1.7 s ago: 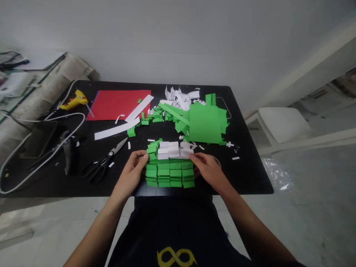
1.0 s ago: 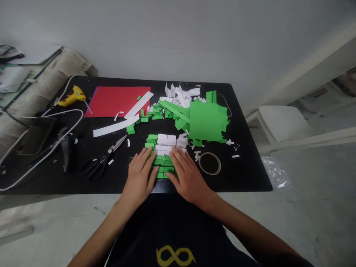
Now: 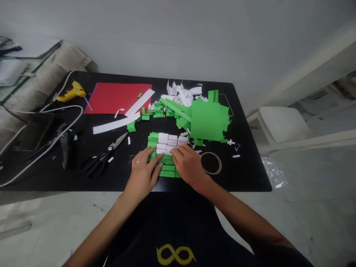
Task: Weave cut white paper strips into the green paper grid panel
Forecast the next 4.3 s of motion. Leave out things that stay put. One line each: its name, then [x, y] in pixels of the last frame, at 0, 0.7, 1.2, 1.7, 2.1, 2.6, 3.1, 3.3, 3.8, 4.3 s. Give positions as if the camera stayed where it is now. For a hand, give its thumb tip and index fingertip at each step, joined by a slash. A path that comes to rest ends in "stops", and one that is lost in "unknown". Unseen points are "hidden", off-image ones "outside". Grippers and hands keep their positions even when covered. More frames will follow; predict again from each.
black-handled scissors: [106, 154] [106, 154] [106, 154] [106, 154] [108, 151] [108, 152] [114, 149] [117, 148] [154, 161] [154, 162]
roll of white tape: [210, 163] [210, 163] [210, 163] [210, 163] [214, 162] [207, 162] [205, 161] [206, 160] [201, 168] [197, 169]
left hand: [161, 163]/[164, 155] [161, 164]/[165, 156] [161, 164]/[163, 153] [152, 160]/[155, 151] [98, 157]/[96, 156] [101, 164]/[96, 163] unknown
right hand: [174, 153]/[169, 155] [172, 155]/[169, 158] [168, 167]/[167, 157] [196, 165]/[196, 150] [206, 166]/[205, 147] [203, 162]/[201, 145] [201, 166]/[201, 145] [201, 165]/[200, 144] [194, 166]/[190, 149] [191, 177]/[187, 151]

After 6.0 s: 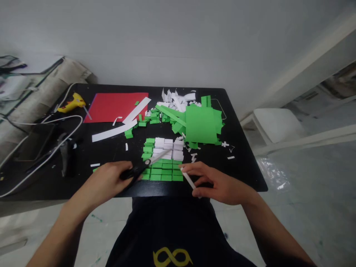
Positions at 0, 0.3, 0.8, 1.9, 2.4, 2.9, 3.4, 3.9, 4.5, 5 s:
black-handled scissors: [144, 165] [110, 158] [107, 160] [106, 155] stops
roll of white tape: [190, 182] [208, 164] stops
small white tape piece: hidden hidden [182, 159] [144, 156] [151, 124] [158, 133] [158, 135] [150, 134] stops
left hand: [135, 175]/[126, 179] [106, 169]/[101, 174] [101, 167]/[98, 167] [142, 155]/[141, 160] [154, 137]/[150, 128] [154, 148]/[155, 136] [155, 148]/[155, 137] [149, 140]/[148, 136] stops
right hand: [194, 193]/[182, 169] [205, 170]/[196, 157] [184, 184]/[180, 154] [165, 153]/[165, 133] [162, 143]/[159, 140] [163, 147]/[161, 148] [160, 149]/[160, 149] [163, 144]/[160, 145] [156, 143]/[153, 141] [154, 143]/[154, 144]

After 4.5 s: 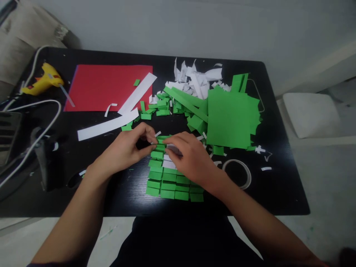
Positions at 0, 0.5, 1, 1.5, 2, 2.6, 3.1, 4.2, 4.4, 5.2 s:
small white tape piece: [158, 134] [157, 132] [158, 146] hidden hidden hidden hidden hidden hidden hidden
left hand: [157, 146]/[154, 139] [157, 144]/[153, 137] [153, 145]/[156, 147] [155, 145]/[158, 148] [157, 145]/[158, 147] [155, 142]/[148, 146] [159, 145]/[158, 146] stops

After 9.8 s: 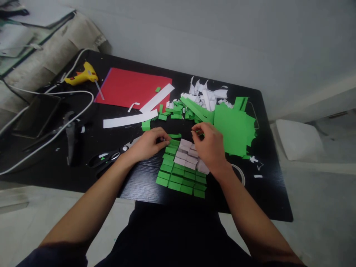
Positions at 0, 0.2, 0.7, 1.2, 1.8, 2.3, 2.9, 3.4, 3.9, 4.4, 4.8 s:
left hand: [169, 142]/[170, 143] [169, 143]/[170, 142] [169, 143]/[170, 143] [168, 144]/[171, 144] [163, 146]/[172, 147] [158, 150]/[173, 149] [155, 150]/[173, 150] [157, 149]/[173, 148] [157, 151]/[163, 147] [168, 175]/[157, 177] [159, 164]/[152, 167]
right hand: [194, 132]/[191, 132] [193, 132]/[185, 131] [179, 146]/[174, 144] [179, 147]/[175, 149] [180, 154]/[176, 154] [181, 155]/[176, 153] [181, 156]/[174, 152] [181, 155]/[175, 152] [185, 154]/[177, 150] [206, 157]/[201, 146] [201, 163]/[198, 153]

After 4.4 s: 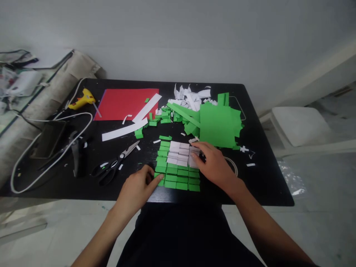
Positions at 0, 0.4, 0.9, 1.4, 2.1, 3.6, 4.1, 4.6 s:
green and white woven paper panel: [178, 165] [172, 170] [168, 159] [163, 156] stops
black-handled scissors: [117, 162] [117, 162] [117, 162] [117, 162] [119, 158] [145, 160] [157, 170] [164, 171]
roll of white tape: [228, 168] [228, 168] [228, 168] [224, 168] [225, 166] [205, 180] [205, 182] [205, 184]
left hand: [162, 175]/[154, 178] [152, 165]/[147, 170] [163, 139]/[164, 137] [162, 174]/[163, 154] [125, 163]/[121, 156] [142, 177]/[137, 170] [154, 183]/[148, 180] [153, 182]/[151, 184]
right hand: [194, 153]/[189, 144] [191, 159]/[188, 151] [171, 203]/[171, 194] [211, 177]/[208, 163] [221, 173]/[220, 150] [201, 187]/[198, 160] [204, 187]/[199, 160] [202, 187]/[195, 161]

